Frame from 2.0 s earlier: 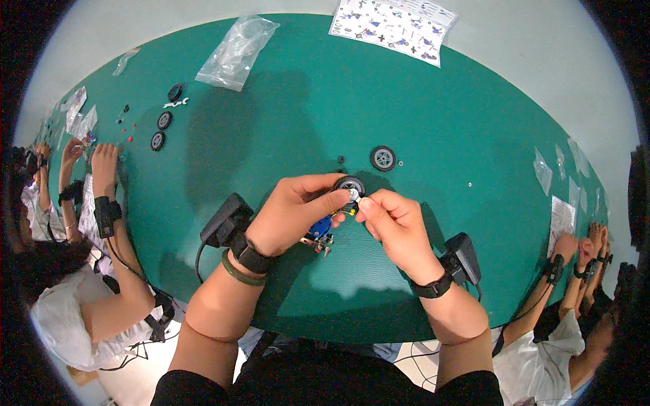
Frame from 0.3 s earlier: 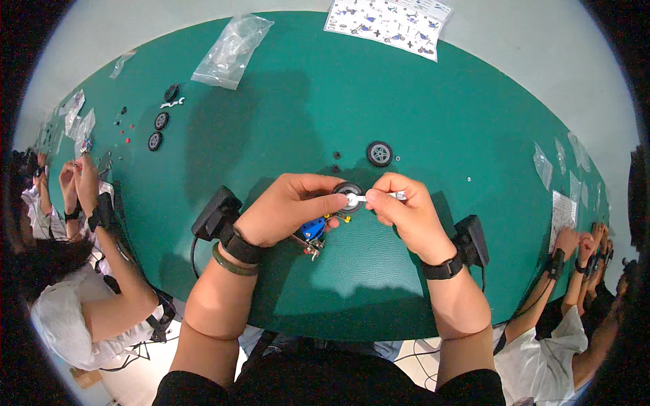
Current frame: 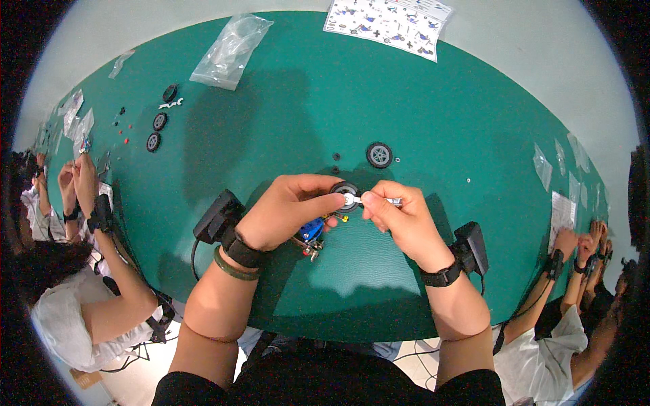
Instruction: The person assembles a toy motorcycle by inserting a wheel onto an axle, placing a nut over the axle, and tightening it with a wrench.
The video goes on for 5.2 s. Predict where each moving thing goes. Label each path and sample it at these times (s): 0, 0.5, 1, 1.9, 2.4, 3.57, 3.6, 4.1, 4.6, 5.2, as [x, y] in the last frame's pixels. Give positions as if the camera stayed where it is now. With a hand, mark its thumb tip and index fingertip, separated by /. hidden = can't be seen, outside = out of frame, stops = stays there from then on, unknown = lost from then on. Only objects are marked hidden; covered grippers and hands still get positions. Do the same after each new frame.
blue toy motorcycle with wheel: [316, 225] [317, 218] [318, 217] [329, 218] [330, 218] [328, 217] [327, 217] [321, 219] stops
small silver wrench: [370, 201] [367, 197] [367, 196] [381, 191] [375, 196] [365, 196] [366, 196] [369, 196] [359, 196] [358, 198]
left hand: [341, 200]/[348, 192] [339, 193]/[346, 186] [340, 190]/[345, 181] [343, 190]/[353, 183] [346, 193]/[355, 184] [338, 187]/[347, 173] [337, 186]/[347, 172] [343, 194]/[352, 184] stops
right hand: [366, 198]/[368, 216] [371, 191]/[364, 213] [372, 189]/[363, 210] [386, 184]/[378, 196] [375, 188]/[366, 207] [368, 201]/[370, 222] [368, 201]/[369, 222] [370, 192]/[368, 213] [366, 195]/[363, 216] [364, 197]/[360, 216]

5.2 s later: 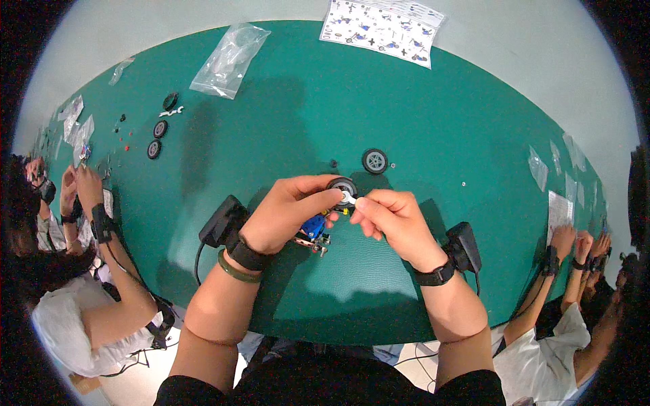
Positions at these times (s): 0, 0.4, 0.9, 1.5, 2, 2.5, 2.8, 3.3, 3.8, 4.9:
blue toy motorcycle with wheel: [316, 223] [320, 218] [318, 215] [316, 214] [314, 216] [313, 216] [317, 216] [317, 213] [329, 217] [318, 219]
small silver wrench: [354, 202] [347, 206] [345, 207] [339, 201] [339, 201] [336, 200] [338, 202] [345, 212] [373, 196] [358, 196]
left hand: [338, 194]/[346, 189] [334, 190]/[344, 180] [328, 188]/[337, 178] [325, 189]/[335, 181] [322, 187]/[332, 179] [321, 188]/[333, 176] [323, 187]/[336, 175] [332, 185]/[341, 182] [347, 185]/[357, 188] [338, 193]/[348, 187]
right hand: [360, 201]/[357, 220] [348, 209]/[346, 233] [347, 210]/[344, 224] [342, 208]/[342, 218] [341, 209]/[340, 217] [339, 210]/[337, 217] [340, 214]/[337, 219] [348, 216]/[354, 218] [380, 189]/[385, 197] [361, 192]/[370, 202]

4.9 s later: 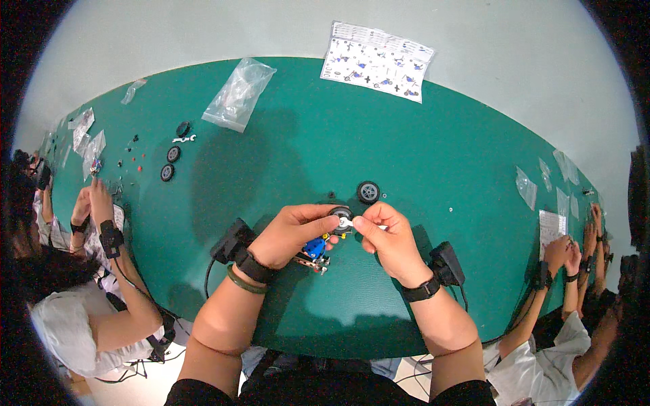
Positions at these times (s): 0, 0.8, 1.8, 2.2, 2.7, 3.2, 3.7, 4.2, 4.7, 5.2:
small silver wrench: [353, 223] [355, 226] [345, 229] [344, 227] [348, 224] [342, 229] [346, 229] [343, 233] [346, 227] [357, 223]
left hand: [336, 221]/[345, 215] [338, 223]/[347, 217] [336, 219]/[344, 214] [334, 217]/[343, 212] [333, 218]/[340, 214] [336, 220]/[343, 212] [335, 222]/[343, 219] [333, 231]/[339, 230] [333, 226]/[337, 219] [332, 219]/[337, 214]
right hand: [356, 220]/[364, 229] [358, 222]/[366, 232] [348, 229]/[352, 238] [346, 230]/[350, 239] [352, 222]/[356, 231] [341, 234]/[351, 243] [350, 226]/[357, 236] [347, 231]/[356, 240] [351, 223]/[359, 229] [360, 219]/[362, 225]

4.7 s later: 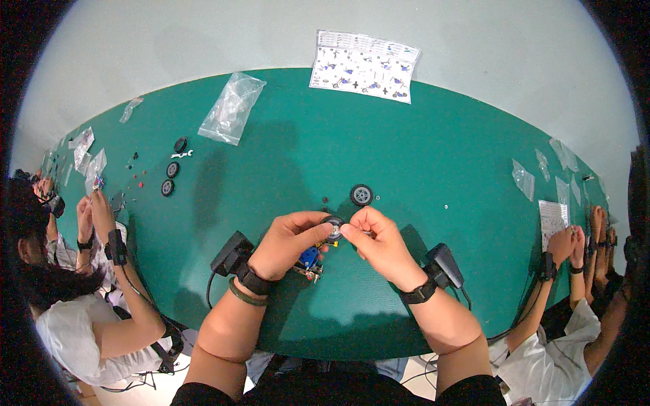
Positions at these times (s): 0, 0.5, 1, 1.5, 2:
right hand: [345, 227]/[353, 232] [354, 223]/[356, 228] [345, 236]/[351, 239] [349, 227]/[354, 229] [338, 242]/[345, 246]

